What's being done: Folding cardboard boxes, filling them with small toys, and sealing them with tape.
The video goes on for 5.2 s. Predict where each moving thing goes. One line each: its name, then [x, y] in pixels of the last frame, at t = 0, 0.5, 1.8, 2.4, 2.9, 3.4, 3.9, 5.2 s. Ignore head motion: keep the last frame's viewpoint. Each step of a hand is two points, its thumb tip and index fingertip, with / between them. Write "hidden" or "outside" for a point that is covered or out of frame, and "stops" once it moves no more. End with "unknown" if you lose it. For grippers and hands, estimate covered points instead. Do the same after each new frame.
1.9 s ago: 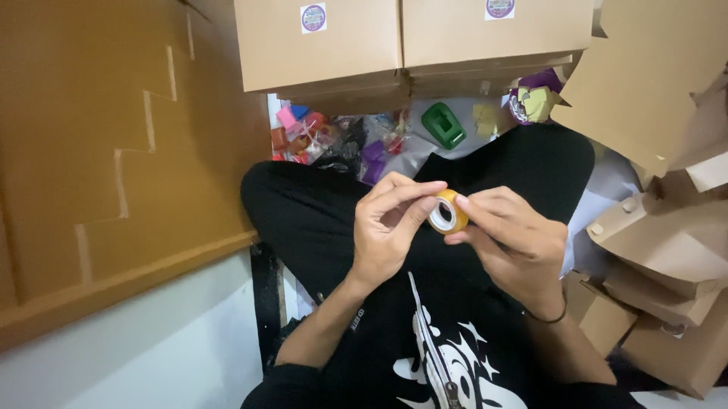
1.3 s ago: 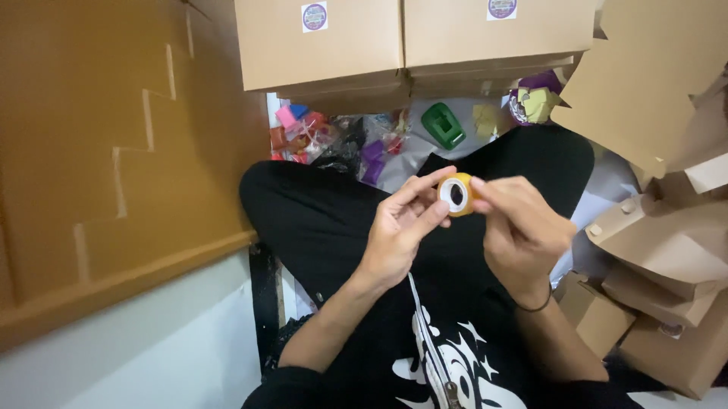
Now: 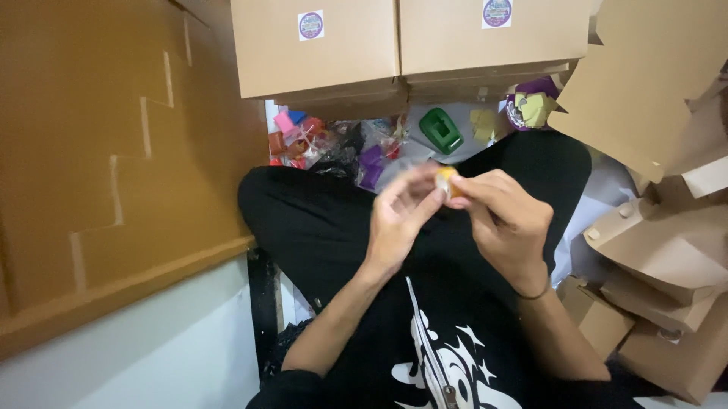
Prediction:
small yellowish tape roll: [447, 183] [432, 187] [440, 156] [449, 152] [443, 159] [445, 168] [442, 173] [444, 135]
left hand: [452, 189]/[443, 164] [429, 180]/[428, 169] [436, 146]/[435, 139] [449, 150]/[439, 122] [451, 167]/[442, 138] [455, 184]/[445, 143] [442, 179]/[441, 151] [440, 127]/[438, 117]
right hand: [452, 191]/[448, 175] [438, 194]/[436, 180] [435, 167]/[448, 138] [456, 156]/[459, 140] [448, 168]/[453, 143] [445, 178]/[457, 155] [437, 189]/[451, 169] [448, 144]/[451, 131]

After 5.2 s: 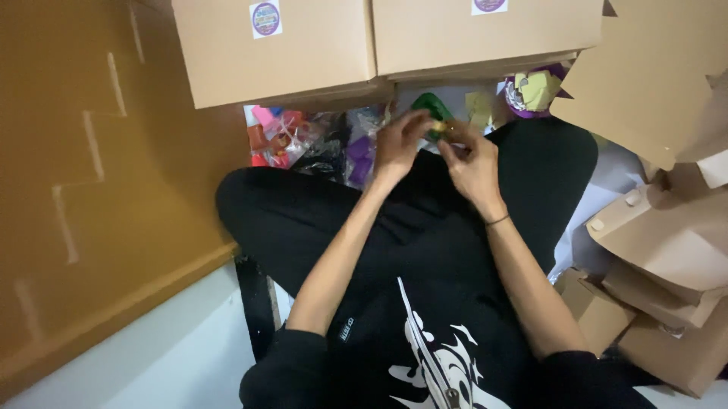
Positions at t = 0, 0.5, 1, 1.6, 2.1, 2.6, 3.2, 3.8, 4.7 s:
flat die-cut cardboard box blank: [648, 74] [648, 74] [648, 74] [676, 51] outside [532, 343] [387, 255] [377, 244] [284, 249]
left hand: [431, 119]/[429, 107] [449, 108]/[443, 117] [449, 116]/[445, 109] [425, 188]/[415, 170] [393, 237]/[393, 216] [332, 289]/[348, 243] [294, 265]/[297, 242] [307, 268]/[274, 233] [194, 235]/[184, 227]
right hand: [441, 139]/[443, 124] [459, 124]/[462, 113] [521, 112]/[523, 98] [651, 122]/[651, 137] outside outside [480, 238]/[476, 197] [470, 215]/[460, 183] [497, 228]/[455, 207]

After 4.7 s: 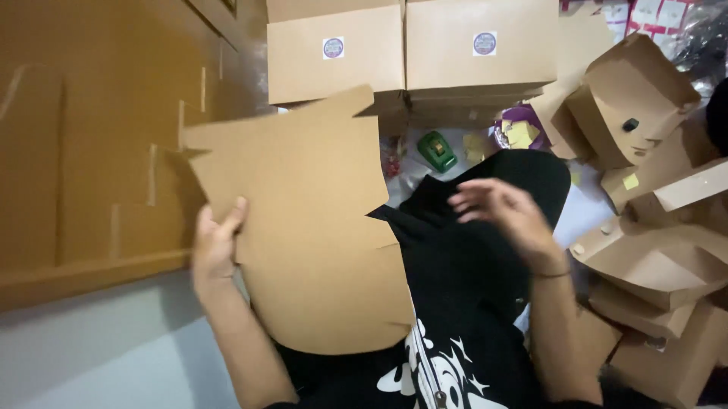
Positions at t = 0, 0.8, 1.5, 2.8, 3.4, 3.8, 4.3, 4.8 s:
flat die-cut cardboard box blank: [313, 222] [341, 220] [341, 220] [341, 220] [341, 220] [341, 220] [350, 220] [346, 205]
left hand: [243, 198]/[231, 195] [449, 187]/[453, 176] [465, 100]/[456, 103] [460, 101]/[454, 109] [476, 130]/[470, 128] [412, 166]/[404, 152] [312, 229]/[290, 208] [299, 270]/[294, 247]
right hand: [494, 189]/[460, 186] [474, 109]/[478, 108] [473, 100]/[481, 102] [474, 117]/[472, 117] [462, 148]/[465, 144] [474, 171]/[479, 160] [462, 178]/[453, 179] [423, 191]/[418, 148]

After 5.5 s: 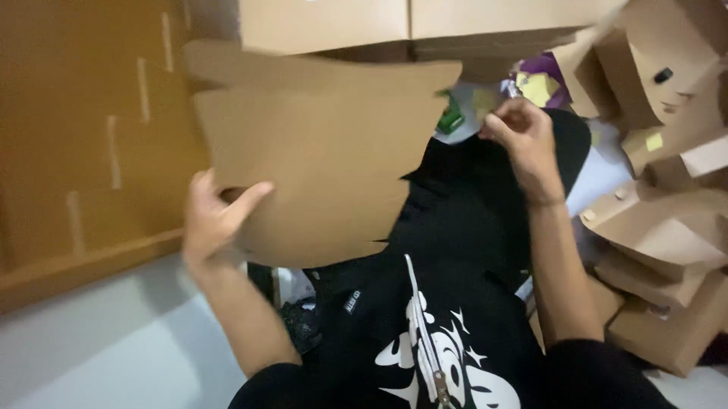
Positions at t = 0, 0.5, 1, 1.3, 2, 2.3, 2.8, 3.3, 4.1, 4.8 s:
flat die-cut cardboard box blank: [318, 153] [310, 183] stops
left hand: [271, 184]/[259, 176] [288, 186]/[228, 149] [459, 117]/[457, 111] [460, 119]/[464, 106] [466, 130]/[460, 125] [452, 106]/[451, 107] [445, 104]/[444, 103] [443, 101]/[441, 103] [437, 105]/[437, 106] [408, 117]/[417, 106]
right hand: [487, 118]/[495, 115] [465, 118]/[457, 113] [456, 117]/[464, 104] [460, 118]/[469, 104] [457, 127]/[464, 112] [454, 122]/[459, 114] [459, 115]/[456, 109] [459, 112]/[454, 110] [475, 134]/[468, 120] [484, 163]/[483, 150]

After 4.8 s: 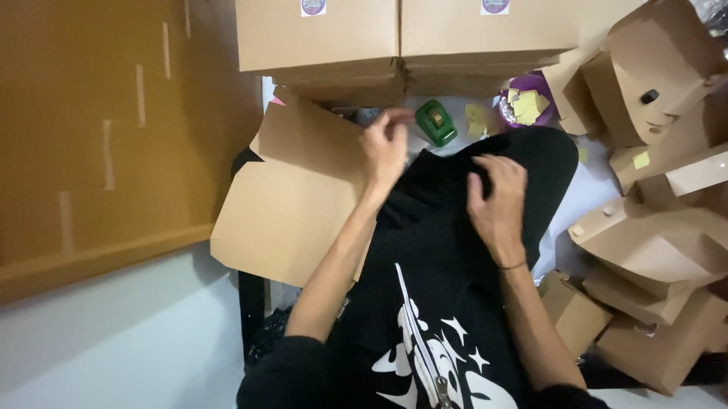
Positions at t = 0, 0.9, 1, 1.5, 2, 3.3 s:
flat die-cut cardboard box blank: [301, 184] [301, 184] [301, 184] [301, 184] [301, 184] [307, 198]
left hand: [401, 125]/[410, 115] [376, 156]/[364, 137] [372, 165]/[358, 143] [353, 182]/[343, 162] [310, 174]/[295, 156] [278, 157]/[255, 148]
right hand: [474, 172]/[474, 159] [453, 125]/[450, 124] [452, 121]/[447, 125] [458, 137]/[453, 147] [456, 131]/[451, 127] [532, 164]/[525, 164]

